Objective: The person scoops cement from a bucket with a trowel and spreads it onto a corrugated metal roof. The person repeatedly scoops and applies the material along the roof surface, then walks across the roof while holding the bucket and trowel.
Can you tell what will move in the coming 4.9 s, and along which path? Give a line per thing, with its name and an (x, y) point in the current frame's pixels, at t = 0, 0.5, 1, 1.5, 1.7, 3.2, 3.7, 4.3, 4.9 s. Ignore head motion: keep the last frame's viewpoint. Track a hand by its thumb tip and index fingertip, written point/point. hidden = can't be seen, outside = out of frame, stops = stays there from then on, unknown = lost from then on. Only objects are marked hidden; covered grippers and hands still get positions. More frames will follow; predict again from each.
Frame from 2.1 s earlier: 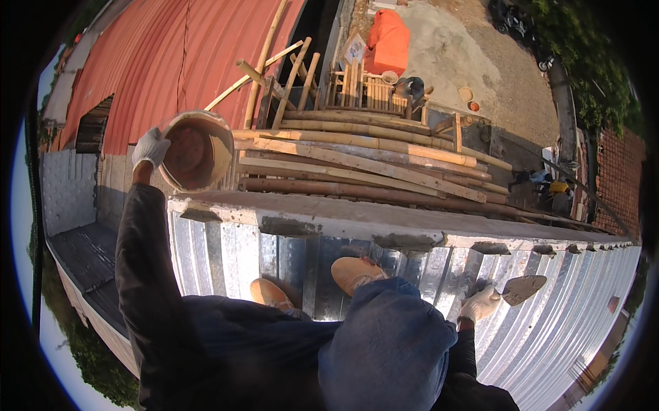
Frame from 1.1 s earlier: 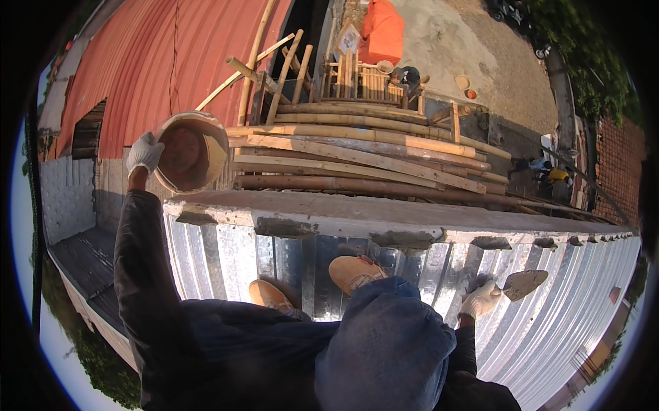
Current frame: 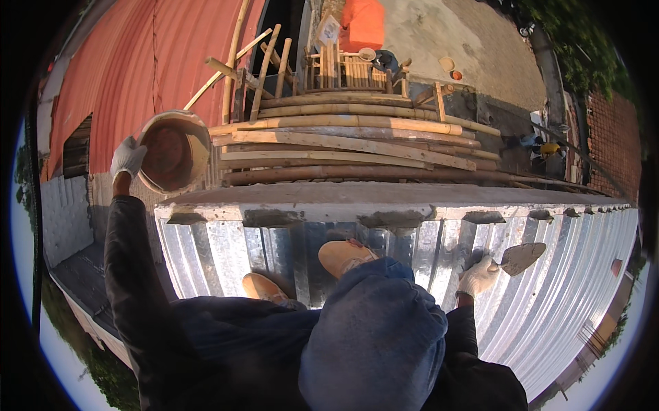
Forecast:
empty brown plastic bucket: (173, 152) (173, 152) (167, 152) (176, 132) (156, 110) (88, 324) outside outside (613, 265)
pointed masonry trowel: (519, 259) (518, 259) (517, 257) (523, 260) (516, 252) outside outside outside outside
left hand: (143, 148)/(136, 145) (142, 148)/(135, 146) (136, 148)/(130, 149) (133, 127)/(128, 131) (122, 118)/(121, 120) (76, 339)/(73, 320) (112, 409)/(102, 386) outside (640, 250)/(628, 227)
right hand: (489, 256)/(487, 260) (489, 255)/(486, 262) (486, 256)/(484, 261) (487, 258)/(486, 262) (485, 253)/(483, 257) outside outside outside outside

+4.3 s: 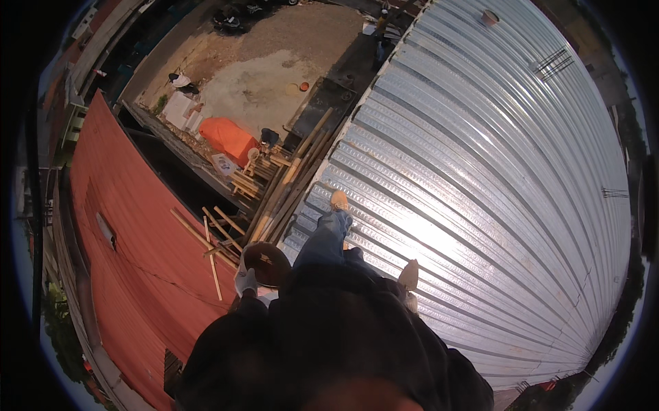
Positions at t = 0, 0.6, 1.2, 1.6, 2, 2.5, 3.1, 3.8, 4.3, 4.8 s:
empty brown plastic bucket: (265, 267) (287, 183) (340, 137) (374, 114) (442, 49) (457, 46) (476, 56) (490, 4) (496, 31) (506, 28)
pointed masonry trowel: (409, 277) (430, 251) (476, 203) (503, 174) (505, 156) (529, 119) (544, 88) (539, 68) (538, 53) (523, 25)
left hand: (253, 269)/(249, 274) (270, 184)/(268, 185) (330, 137)/(324, 141) (370, 109)/(357, 111) (435, 43)/(428, 45) (449, 44)/(442, 43) (473, 57)/(469, 59) (486, 7)/(483, 9) (494, 35)/(490, 37) (494, 28)/(491, 27)
right hand: (402, 292)/(404, 296) (420, 259)/(417, 265) (469, 209)/(466, 216) (499, 174)/(496, 177) (502, 150)/(498, 156) (523, 129)/(522, 135) (544, 89)/(543, 91) (540, 67)/(540, 71) (539, 53)/(540, 58) (528, 28)/(529, 30)

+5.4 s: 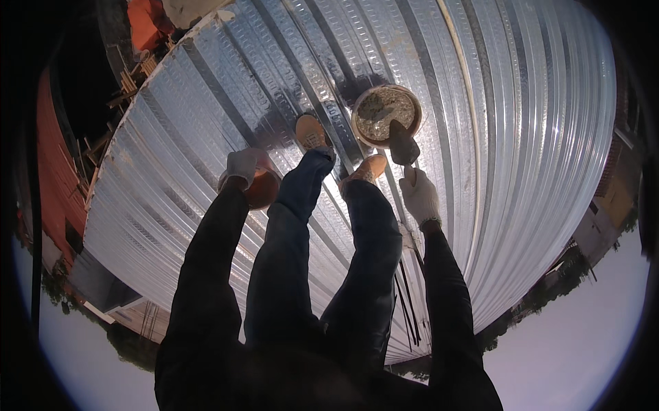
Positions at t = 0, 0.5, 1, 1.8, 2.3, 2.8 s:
empty brown plastic bucket: (257, 185) (256, 152) (268, 80) stops
pointed masonry trowel: (403, 147) (389, 120) (389, 131) (395, 116) (478, 116) (484, 134)
bucket filled with cement: (386, 116) (386, 116) (386, 116) (404, 110) (489, 106) (491, 135)
left hand: (261, 158)/(265, 155) (267, 134)/(268, 130) (333, 128)/(322, 117) (385, 72)/(373, 62) (149, 146)/(142, 154) unknown
right hand: (405, 177)/(412, 176) (388, 132)/(395, 134) (422, 118)/(438, 116) (407, 117)/(398, 139) (504, 134)/(486, 138) (520, 158)/(503, 154)

